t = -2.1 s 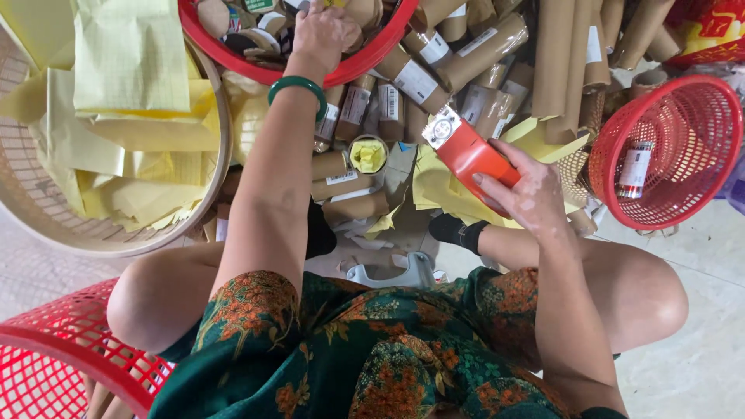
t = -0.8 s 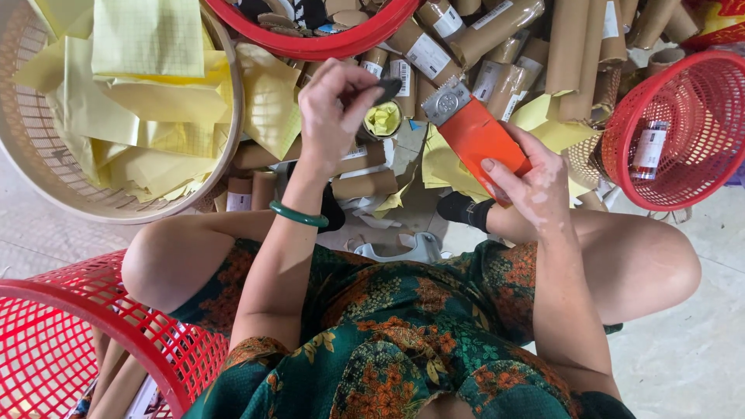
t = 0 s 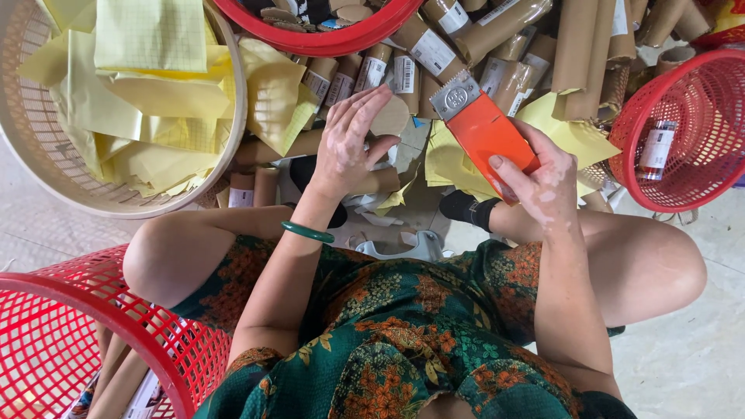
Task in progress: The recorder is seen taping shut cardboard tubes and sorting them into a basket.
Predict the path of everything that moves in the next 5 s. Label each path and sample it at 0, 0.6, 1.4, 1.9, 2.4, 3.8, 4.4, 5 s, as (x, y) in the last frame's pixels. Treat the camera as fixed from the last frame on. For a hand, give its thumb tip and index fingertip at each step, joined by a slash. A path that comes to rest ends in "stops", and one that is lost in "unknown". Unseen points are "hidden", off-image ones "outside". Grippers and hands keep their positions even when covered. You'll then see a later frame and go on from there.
orange tape dispenser: (483, 132) (459, 163) (454, 155) (482, 149) (454, 160) (466, 161) (469, 159) (507, 144)
cardboard tube with white label: (385, 121) (384, 120) (383, 119) (385, 120) hidden (392, 105) (405, 129) (381, 124)
cardboard disc with black side: (389, 115) (387, 114) (385, 113) (388, 115) hidden (396, 100) (410, 131) (345, 119)
left hand: (397, 141)/(386, 91) (388, 105)/(397, 100) (415, 120)/(387, 85) (395, 149)/(406, 60) (375, 111)/(384, 109) (424, 102)/(391, 74) (417, 147)/(390, 102) (375, 131)/(322, 83)
right hand: (494, 157)/(510, 121) (490, 200)/(491, 147) (464, 187)/(466, 151) (496, 184)/(504, 137) (488, 199)/(478, 141) (460, 188)/(476, 148) (469, 188)/(486, 147) (504, 173)/(524, 135)

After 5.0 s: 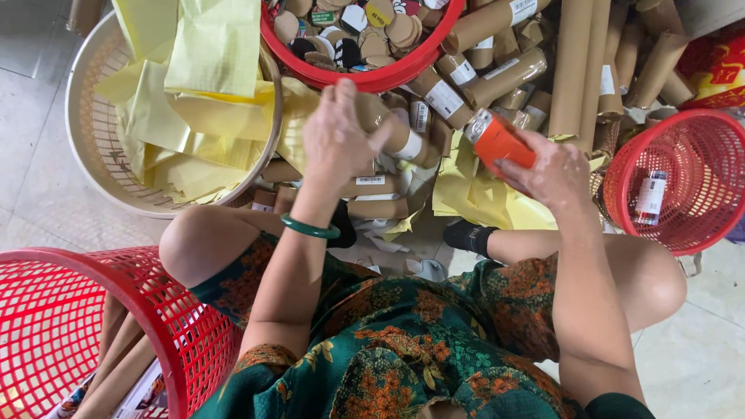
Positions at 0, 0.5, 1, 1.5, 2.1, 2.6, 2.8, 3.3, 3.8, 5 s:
orange tape dispenser: (501, 142) (530, 98) (450, 116) (465, 106) (461, 111) (460, 114) (461, 110) (451, 120) (433, 125) (420, 139)
cardboard tube with white label: (393, 133) (357, 82) stops
short cardboard tube with label: (390, 77) (390, 77) (381, 113) (384, 108) (383, 115) (388, 102) (388, 102) (388, 102) hidden (382, 114)
small brown cardboard disc: hidden hidden hidden hidden hidden (380, 41) (376, 34) (382, 125) (381, 119) (384, 116)
left hand: (388, 122)/(348, 80) (307, 41)/(278, 3) (400, 155)/(378, 122) (389, 125)/(381, 101) (393, 136)/(397, 113) (377, 38)/(369, 27) (366, 31)/(360, 25) (374, 123)/(373, 114) (379, 100)/(382, 99) (398, 117)/(372, 98)
right hand: (498, 167)/(515, 135) (528, 121)/(552, 93) (455, 138)/(470, 110) (468, 127)/(485, 98) (463, 132)/(477, 103) (462, 138)/(479, 107) (464, 134)/(478, 103) (455, 139)/(469, 111) (447, 145)/(452, 115) (419, 150)/(426, 127)

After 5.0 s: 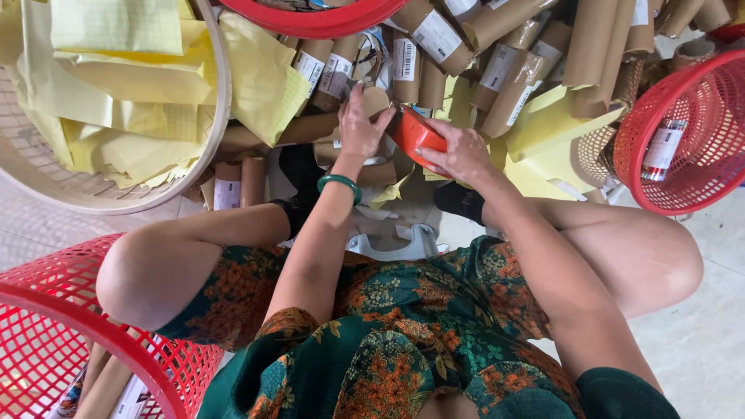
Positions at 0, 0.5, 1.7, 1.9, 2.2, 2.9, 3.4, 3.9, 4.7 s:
orange tape dispenser: (419, 137) (432, 127) (436, 141) (427, 137) (427, 141) (433, 139) (435, 145) (441, 146) (447, 119)
short cardboard tube with label: (374, 111) (372, 110) (376, 113) (376, 113) (383, 113) (376, 109) (373, 125) (365, 132) (314, 71)
small brown cardboard disc: (375, 102) (372, 102) (377, 107) (377, 107) (385, 104) hidden hidden (365, 127) hidden
left hand: (392, 106)/(360, 81) (378, 116)/(364, 77) (353, 83)/(357, 89) (363, 83)/(351, 72) (406, 106)/(392, 98) (387, 101)/(376, 91) (383, 136)/(381, 129) (380, 141)/(358, 111) (361, 75)/(363, 67)
right hand: (419, 153)/(426, 121) (418, 165)/(420, 123) (437, 159)/(445, 128) (426, 149)/(434, 125) (423, 154)/(433, 127) (430, 157)/(442, 125) (434, 166)/(446, 131) (439, 165)/(454, 131) (448, 141)/(461, 108)

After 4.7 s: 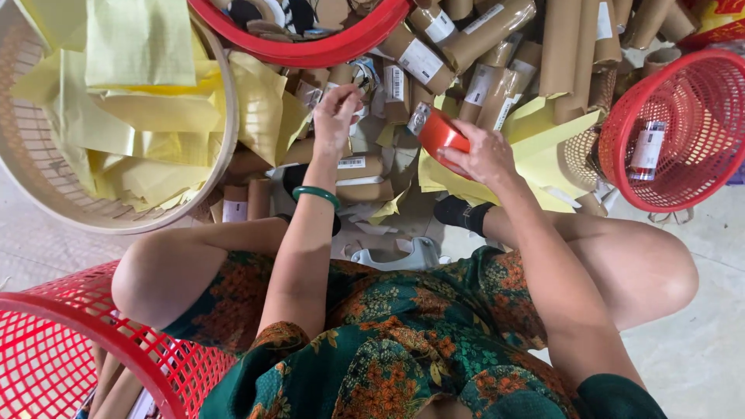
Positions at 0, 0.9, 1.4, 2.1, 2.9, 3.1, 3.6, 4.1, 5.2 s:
orange tape dispenser: (439, 133) (445, 133) (445, 134) (441, 129) (433, 128) (439, 136) (448, 127) (458, 126) (455, 124)
long cardboard tube with label: (300, 152) (383, 71) (370, 120) (378, 156) (378, 156) (372, 191) (375, 167) (370, 114) (372, 136)
brown cardboard disc: hidden hidden hidden hidden (370, 128) (382, 135) (380, 108) (390, 116) (366, 110)
left hand: (355, 95)/(356, 88) (398, 94)/(376, 46) (389, 136)/(357, 94) (354, 38)/(346, 27) (367, 125)/(360, 123) (380, 131)/(371, 126) (377, 113)/(359, 95) (382, 116)/(362, 83) (353, 114)/(352, 108)
right hand: (441, 154)/(452, 122) (445, 149)/(459, 118) (445, 151)/(456, 122) (443, 148)/(454, 118) (437, 146)/(446, 116) (441, 152)/(449, 123) (447, 145)/(459, 116) (463, 140)/(480, 108) (458, 143)/(475, 111)

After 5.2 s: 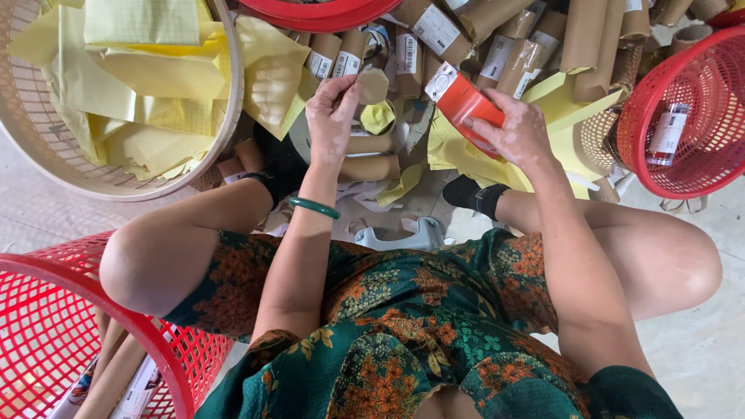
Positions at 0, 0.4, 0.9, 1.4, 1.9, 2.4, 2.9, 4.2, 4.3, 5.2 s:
orange tape dispenser: (466, 105) (464, 106) (464, 107) (464, 108) (461, 107) (450, 147) (496, 165) (461, 123) (444, 125) (435, 129)
long cardboard tube with label: (377, 118) (377, 118) (377, 115) (375, 114) (376, 115) (369, 110) (361, 104) stops
brown cardboard disc: (371, 86) (374, 93) (380, 107) (377, 106) (379, 107) (365, 105) (350, 102) stops
left hand: (358, 90)/(357, 83) (365, 106)/(359, 100) (386, 131)/(370, 93) (385, 130)/(368, 90) (386, 131)/(369, 90) (373, 101)/(391, 97) (341, 66)/(346, 72) (375, 110)/(349, 51) (367, 87)/(358, 64) (335, 69)/(326, 57)
right hand: (468, 126)/(488, 92) (468, 130)/(487, 94) (466, 130)/(486, 95) (465, 130)/(484, 95) (466, 132)/(483, 96) (481, 181)/(476, 126) (526, 198)/(516, 150) (491, 158)/(488, 112) (475, 161)/(469, 113) (445, 146)/(450, 112)

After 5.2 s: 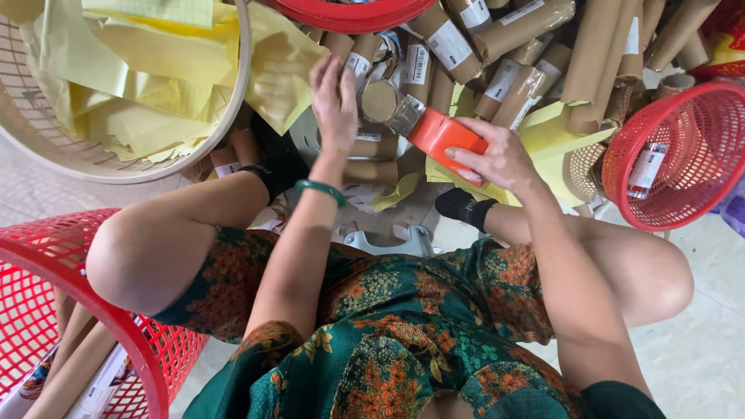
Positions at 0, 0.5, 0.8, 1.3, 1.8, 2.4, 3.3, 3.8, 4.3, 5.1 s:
orange tape dispenser: (442, 140) (441, 131) (445, 128) (469, 127) (462, 118) (543, 101) (512, 108) (481, 120) (479, 117) (489, 120)
long cardboard tube with label: (377, 105) (377, 89) (377, 92) (393, 102) (407, 119) (438, 98) (407, 88) (406, 106) stops
brown cardboard disc: (378, 100) (385, 79) (390, 83) (406, 96) (416, 114) (447, 122) hidden hidden hidden hidden
left hand: (349, 71)/(341, 58) (396, 76)/(377, 58) (397, 79)/(371, 62) (416, 101)/(383, 72) (419, 149)/(381, 97) (421, 82)/(443, 90) (416, 106)/(398, 65) (419, 130)/(387, 60) outside (391, 87)/(389, 76)
right hand: (451, 157)/(457, 124) (424, 170)/(439, 120) (418, 161)/(434, 111) (454, 152)/(478, 110) (462, 141)/(482, 107) (542, 122)/(563, 94) (515, 125)/(532, 99) (484, 140)/(502, 110) (479, 143)/(504, 109) (490, 147)/(511, 116)

